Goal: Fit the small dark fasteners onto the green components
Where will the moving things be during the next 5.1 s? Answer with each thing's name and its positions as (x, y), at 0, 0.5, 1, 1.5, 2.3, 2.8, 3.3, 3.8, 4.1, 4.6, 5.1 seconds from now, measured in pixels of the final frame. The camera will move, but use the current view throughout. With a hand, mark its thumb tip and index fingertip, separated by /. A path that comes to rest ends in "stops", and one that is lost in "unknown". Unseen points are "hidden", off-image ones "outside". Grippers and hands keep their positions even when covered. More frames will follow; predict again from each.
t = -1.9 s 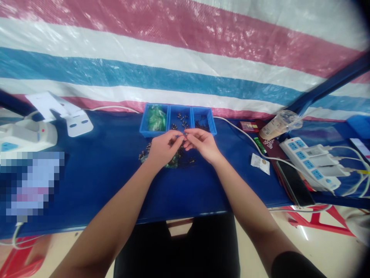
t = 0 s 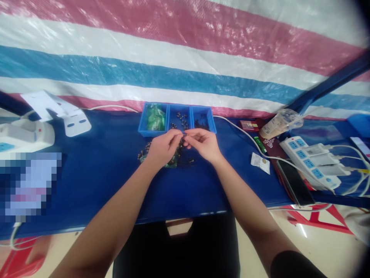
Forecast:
right hand: (186, 139)/(186, 134) (186, 139)/(185, 134) (186, 139)/(186, 134) (186, 140)/(186, 134) (185, 142)/(184, 136) (185, 140)/(185, 135) (185, 140)/(185, 135) (187, 135)/(190, 134) (190, 133)/(190, 127) (190, 146)/(187, 144) (188, 148)/(187, 148)

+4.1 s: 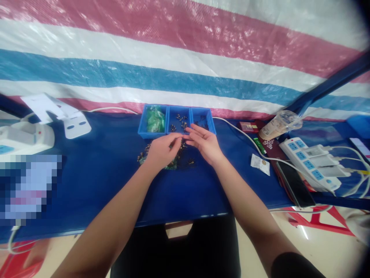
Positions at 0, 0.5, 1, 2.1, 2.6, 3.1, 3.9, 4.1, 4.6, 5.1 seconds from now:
small dark fastener: hidden hidden (186, 148) (183, 136) stops
right hand: (190, 133)/(190, 127) (190, 147)/(187, 145) (188, 149)/(186, 149) (184, 140)/(183, 136) stops

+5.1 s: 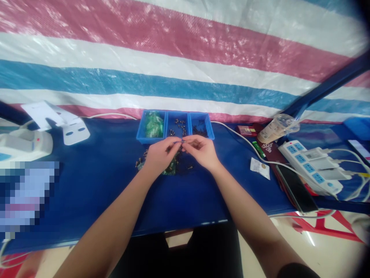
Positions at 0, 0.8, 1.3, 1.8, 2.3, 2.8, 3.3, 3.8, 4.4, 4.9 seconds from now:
small dark fastener: (182, 142) (182, 142) (183, 142) (183, 140) (183, 142) (182, 142) (182, 142) (170, 135) hidden hidden
left hand: (178, 145)/(180, 142) (178, 144)/(180, 142) (178, 144)/(180, 142) (179, 144)/(179, 140) (178, 144)/(180, 142) (178, 146)/(182, 144) (181, 147)/(182, 144) (169, 137)/(167, 136) (170, 139)/(169, 137) (170, 141)/(170, 138)
right hand: (183, 146)/(183, 141) (183, 146)/(183, 141) (183, 146)/(183, 141) (183, 145)/(183, 141) (183, 146)/(183, 141) (182, 148)/(181, 143) (181, 147)/(183, 143) (186, 153)/(182, 149) (183, 150)/(182, 151) (186, 139)/(189, 143)

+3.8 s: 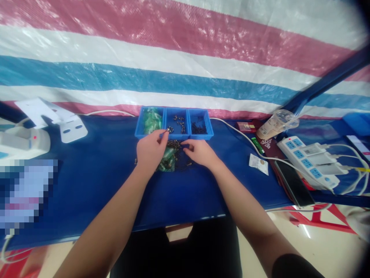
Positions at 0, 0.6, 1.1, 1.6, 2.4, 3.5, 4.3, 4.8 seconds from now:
small dark fastener: hidden (181, 146) (183, 143) (182, 140) stops
left hand: (167, 134)/(166, 133) (168, 136)/(167, 134) (169, 137)/(169, 135) (179, 143)/(182, 139) (177, 142)/(177, 139) (177, 141)/(178, 140) stops
right hand: (185, 149)/(181, 146) (182, 146)/(181, 148) (185, 136)/(188, 140) (181, 143)/(181, 143) (181, 142)/(182, 137) stops

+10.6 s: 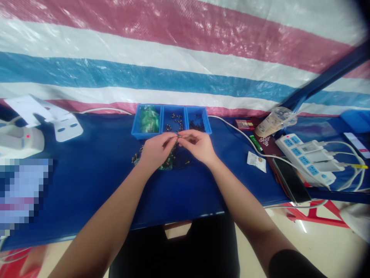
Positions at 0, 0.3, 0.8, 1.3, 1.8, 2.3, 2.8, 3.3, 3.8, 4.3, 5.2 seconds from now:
small dark fastener: (177, 137) (177, 138) (177, 138) (177, 138) (178, 136) (167, 130) hidden hidden hidden hidden hidden
small dark fastener: hidden hidden hidden hidden hidden hidden hidden (177, 151) (178, 147) (177, 139) (178, 137)
left hand: (174, 140)/(176, 137) (175, 142)/(178, 140) (176, 141)/(178, 136) (175, 141)/(177, 139) (176, 142)/(177, 136) (166, 133)/(164, 129) (166, 134)/(165, 131) (167, 134)/(167, 134) (170, 138)/(173, 135) (175, 141)/(177, 139) (174, 139)/(174, 138)
right hand: (178, 141)/(178, 136) (178, 142)/(177, 137) (178, 141)/(177, 137) (178, 141)/(176, 137) (179, 140)/(179, 137) (179, 151)/(175, 147) (179, 153)/(179, 154) (180, 153)/(179, 152) (179, 149)/(180, 150) (180, 142)/(179, 138) (180, 141)/(181, 135)

